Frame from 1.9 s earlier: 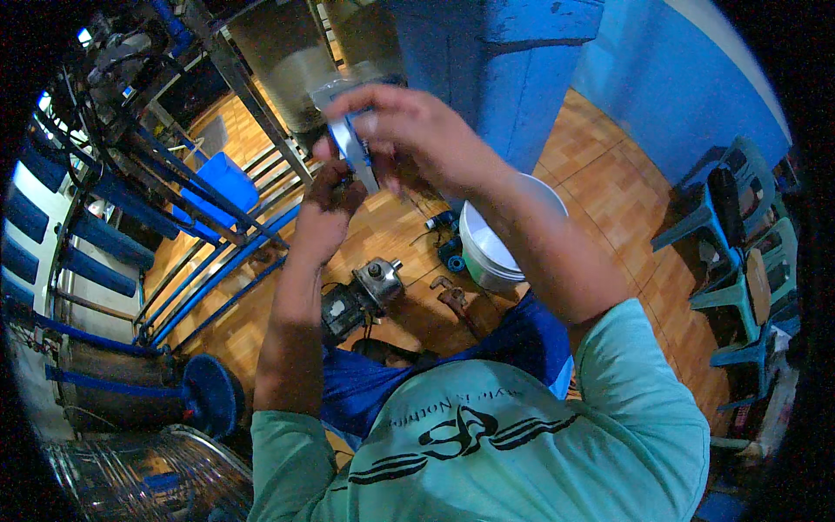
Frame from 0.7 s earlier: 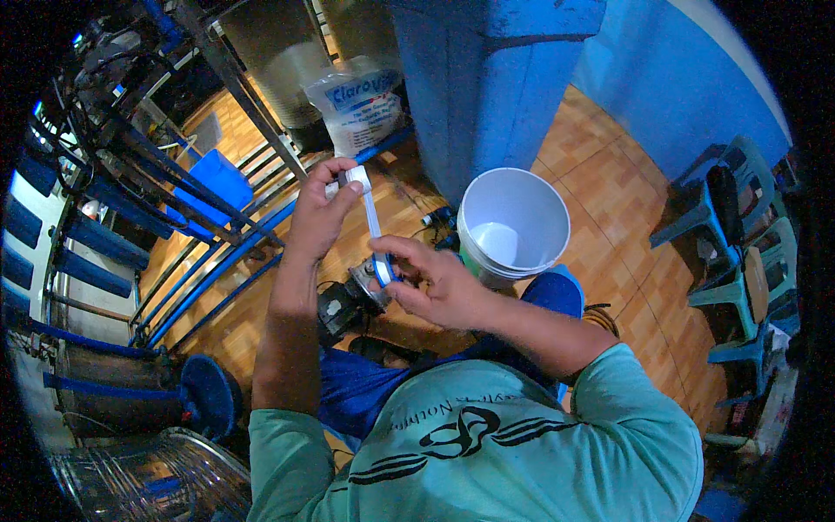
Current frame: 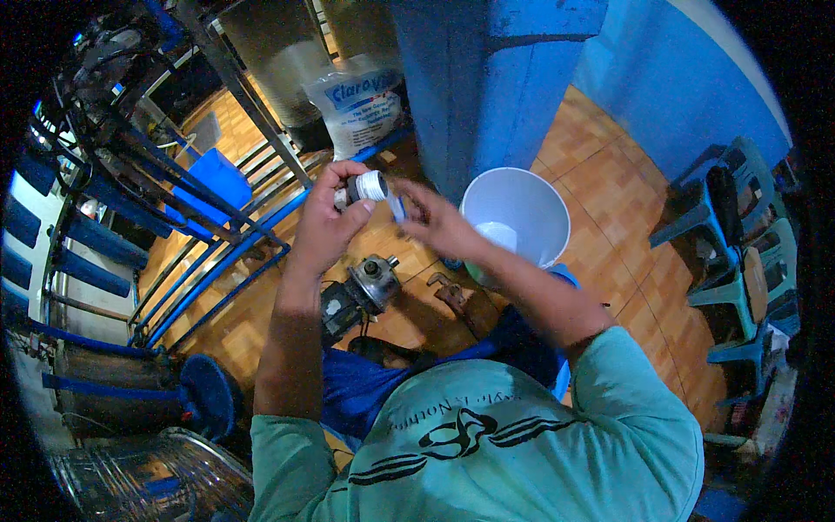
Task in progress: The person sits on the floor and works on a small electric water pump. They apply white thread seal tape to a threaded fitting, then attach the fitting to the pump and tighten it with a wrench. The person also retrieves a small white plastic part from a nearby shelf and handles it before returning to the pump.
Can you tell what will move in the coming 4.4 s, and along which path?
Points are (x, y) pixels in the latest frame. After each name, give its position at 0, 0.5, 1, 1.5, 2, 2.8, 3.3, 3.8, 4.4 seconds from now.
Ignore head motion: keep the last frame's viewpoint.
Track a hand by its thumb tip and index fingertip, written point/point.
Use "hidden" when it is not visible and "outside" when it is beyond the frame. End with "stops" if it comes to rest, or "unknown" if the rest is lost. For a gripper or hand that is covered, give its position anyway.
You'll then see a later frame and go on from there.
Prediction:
blue spool of white thread seal tape: (397, 206) (371, 106) (374, 256) (396, 257) (403, 253) (386, 140) (392, 187) (392, 231) (398, 286)
threaded metal pipe fitting: (361, 189) (374, 192) (363, 192) (363, 197) (370, 200) (382, 199) (369, 198) (365, 202) (350, 184)
left hand: (373, 204)/(365, 173) (388, 206)/(379, 176) (373, 201)/(365, 176) (375, 209)/(367, 181) (386, 214)/(376, 185) (393, 212)/(383, 182) (380, 211)/(371, 184) (380, 215)/(371, 189) (364, 198)/(353, 169)
right hand: (401, 224)/(396, 183) (376, 91)/(359, 82) (384, 268)/(365, 235) (402, 281)/(392, 235) (406, 270)/(402, 224) (394, 144)/(379, 135) (394, 189)/(383, 173) (399, 232)/(393, 209) (408, 300)/(395, 272)

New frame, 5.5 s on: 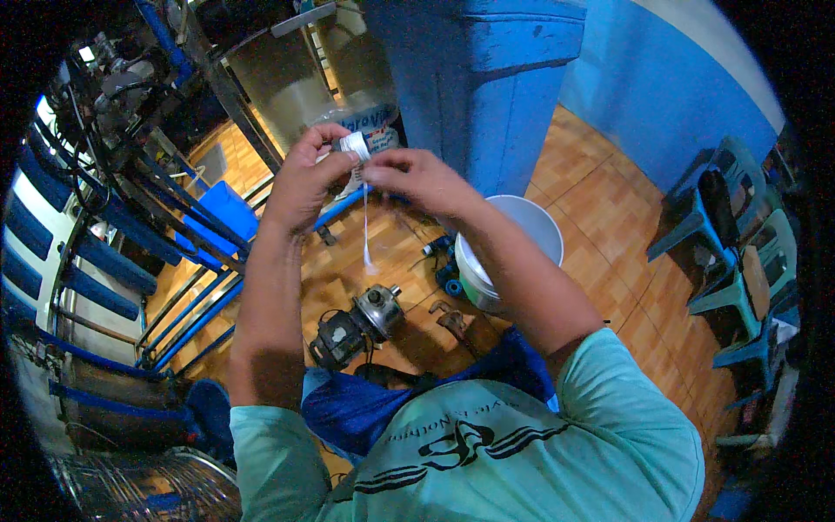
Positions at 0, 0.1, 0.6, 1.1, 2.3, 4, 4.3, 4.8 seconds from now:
threaded metal pipe fitting: (346, 149) (346, 149) (350, 170) (350, 174) (351, 188) (361, 231) (364, 227) hidden
left hand: (353, 156)/(350, 136) (351, 154)/(347, 137) (359, 177)/(354, 157) (359, 187)/(354, 164) (331, 157)/(342, 173) (335, 199)/(349, 198) (347, 200)/(363, 207) (345, 186)/(343, 185)
right hand: (370, 174)/(374, 183) (357, 184)/(365, 195) (372, 220)/(367, 212) (373, 199)/(375, 202) (354, 203)/(352, 165) (370, 246)/(360, 203) (355, 261)/(359, 219) (370, 175)/(373, 187)

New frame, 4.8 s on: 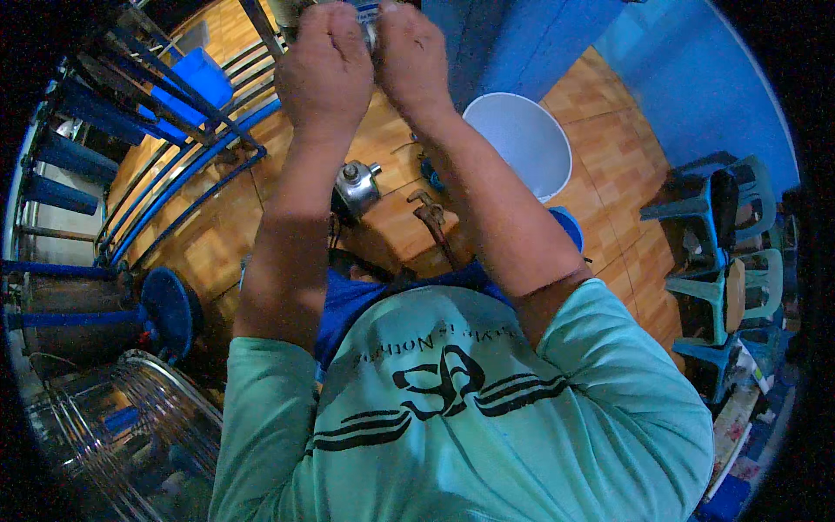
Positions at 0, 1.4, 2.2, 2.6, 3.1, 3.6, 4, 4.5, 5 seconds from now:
threaded metal pipe fitting: hidden (373, 86) (376, 161) (410, 182) (404, 195) (397, 208) stops
black and silver electric water pump: (347, 196) (347, 196) (347, 196) (347, 196) (335, 160) stops
left hand: (347, 15)/(343, 21) (379, 99)/(359, 77) (366, 177)/(363, 161) (357, 199)/(320, 177) (327, 232)/(306, 200) (337, 218)/(300, 194) stops
right hand: (382, 10)/(380, 30) (379, 48)/(374, 67) (391, 145)/(376, 155) (408, 177)/(404, 171) (404, 200)/(399, 193) (396, 217)/(392, 203) (396, 215)/(389, 202) (396, 219)/(392, 205) (393, 211)/(392, 212)

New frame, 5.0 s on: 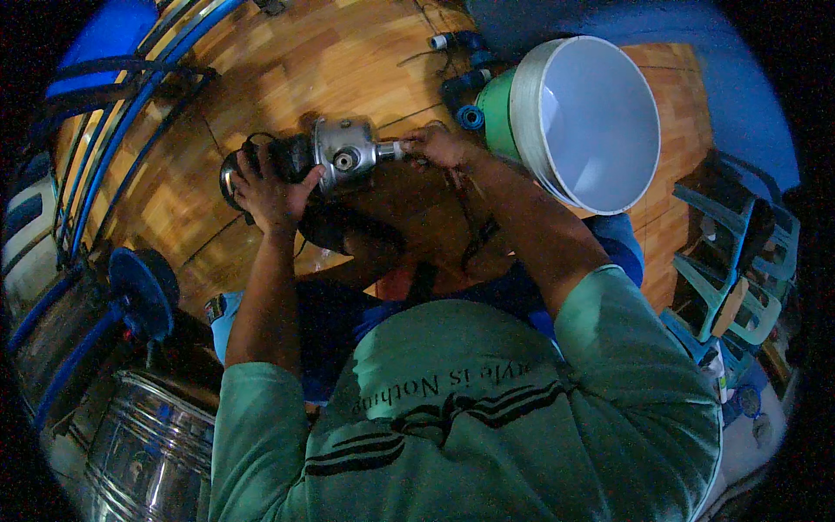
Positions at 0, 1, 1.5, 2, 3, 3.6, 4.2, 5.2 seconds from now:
right hand: (401, 151)/(398, 148) (399, 141)/(404, 157) (404, 152)/(410, 138) (408, 146)/(414, 128) (406, 146)/(420, 146) (411, 161)/(411, 142) (408, 157)/(409, 142) (417, 164)/(413, 152)

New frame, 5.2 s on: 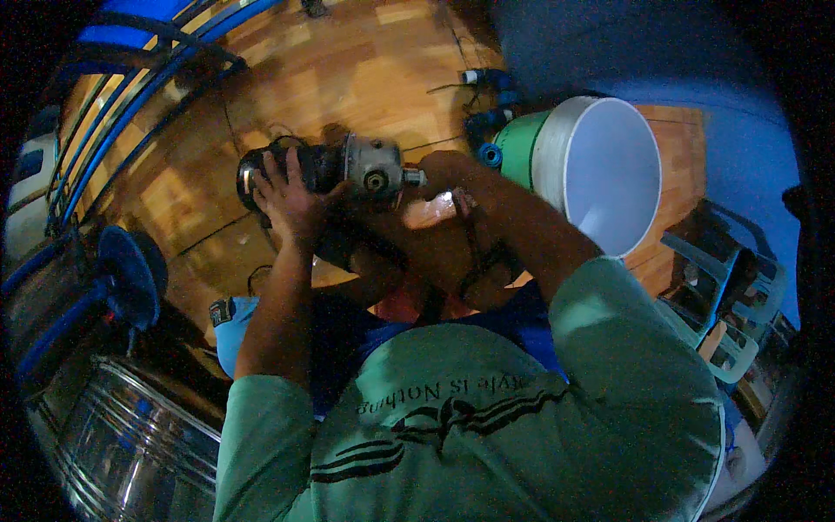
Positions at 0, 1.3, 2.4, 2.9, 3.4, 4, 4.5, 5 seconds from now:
threaded metal pipe fitting: (423, 177) (424, 178) (428, 178) (415, 184) (417, 170) (410, 196) (385, 246) (385, 246)
rusty pipe wrench: (468, 223) (468, 223) (468, 223) (474, 211) (524, 287) (603, 501) (487, 426) outside
left hand: (343, 186)/(290, 149) (343, 186)/(290, 150) (341, 186)/(289, 146) (340, 189)/(290, 147) (327, 180)/(262, 158) (304, 184)/(255, 151) (343, 182)/(311, 128) (350, 186)/(312, 129)
right hand: (429, 191)/(425, 179) (424, 198)/(422, 185) (446, 194)/(449, 176) (451, 229)/(461, 225) (502, 217)/(504, 215) (508, 216)/(505, 212) (522, 238)/(511, 219) (420, 257)/(421, 244)

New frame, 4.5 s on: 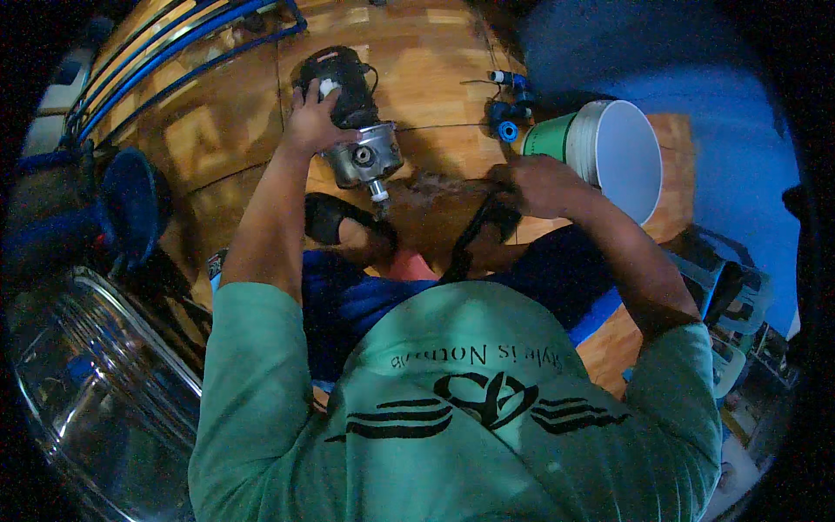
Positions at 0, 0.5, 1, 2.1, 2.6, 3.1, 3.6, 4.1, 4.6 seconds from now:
threaded metal pipe fitting: (380, 200) (380, 200) hidden (372, 215) (375, 210) stops
rusty pipe wrench: (459, 185) (401, 192) (397, 189) (422, 195) (432, 196) (418, 190) (429, 189) (434, 188) (425, 201)
left hand: (350, 139)/(332, 88) (356, 140)/(332, 88) (353, 143)/(327, 87) (349, 161)/(321, 98) (353, 159)/(324, 93) unknown
right hand: (507, 196)/(498, 181) (410, 198)/(412, 189) (388, 203)/(390, 198) (444, 185)/(440, 182) (453, 190)/(448, 186) (394, 213)/(399, 200) (448, 188)/(439, 184) (455, 182)/(441, 183) (442, 218)/(428, 198)

